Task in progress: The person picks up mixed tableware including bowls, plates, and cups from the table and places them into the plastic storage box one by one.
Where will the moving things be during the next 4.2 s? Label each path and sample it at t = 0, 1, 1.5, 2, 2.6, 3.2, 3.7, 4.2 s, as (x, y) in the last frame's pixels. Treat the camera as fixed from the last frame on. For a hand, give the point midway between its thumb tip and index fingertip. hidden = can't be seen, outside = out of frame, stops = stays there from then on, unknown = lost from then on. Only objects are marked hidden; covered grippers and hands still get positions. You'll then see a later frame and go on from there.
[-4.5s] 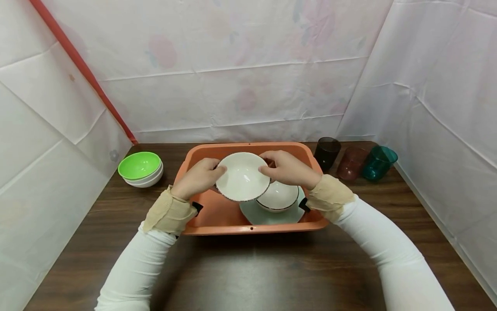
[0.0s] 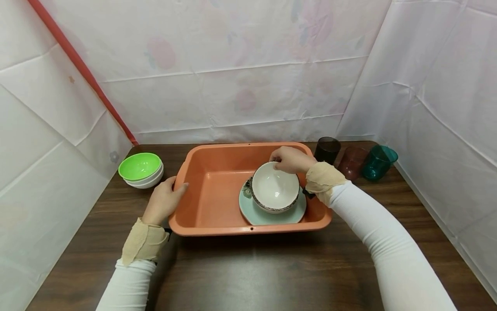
right hand: (265, 167) (264, 172) (266, 167) (274, 160) (302, 156) (306, 165) stops

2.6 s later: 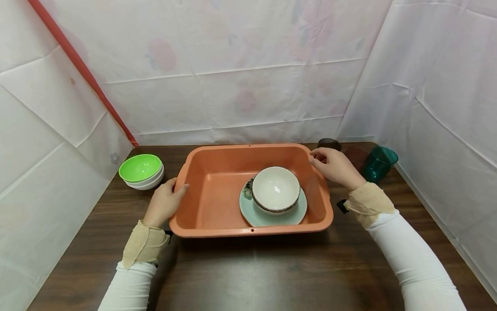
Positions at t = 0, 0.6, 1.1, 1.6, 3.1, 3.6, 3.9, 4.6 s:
left hand: (176, 181) (176, 181) (176, 181) (175, 181) (117, 161) (115, 177) (112, 178) unknown
right hand: (302, 157) (307, 166) stops

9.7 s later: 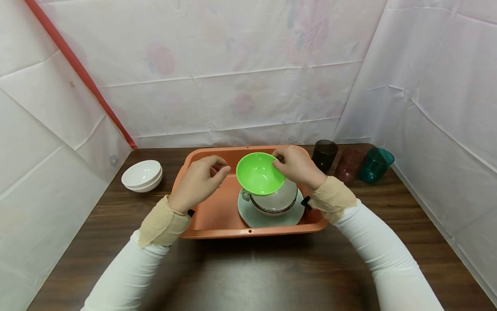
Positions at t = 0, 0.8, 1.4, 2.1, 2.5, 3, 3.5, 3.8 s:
green plastic bowl: (261, 174) (272, 178) (272, 184) (274, 188) stops
left hand: (222, 169) (175, 174) (175, 182) stops
right hand: (265, 163) (274, 165) (273, 170) (274, 174) (271, 175) (272, 173) (280, 165) unknown

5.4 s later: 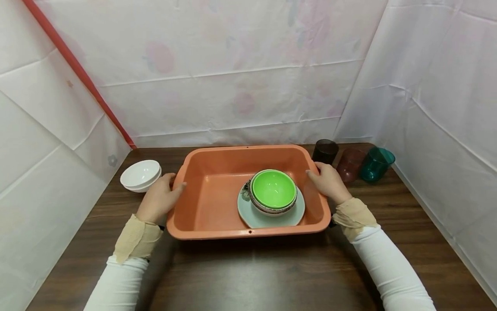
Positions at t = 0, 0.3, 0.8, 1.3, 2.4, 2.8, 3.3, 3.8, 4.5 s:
white plastic bowl: (141, 174) (141, 174) (141, 174) (141, 174) (141, 174) (141, 174) (142, 165) (155, 157) hidden
left hand: (172, 179) (157, 167) (132, 156) (117, 161) (111, 185) (112, 183) (113, 177) (123, 160) unknown

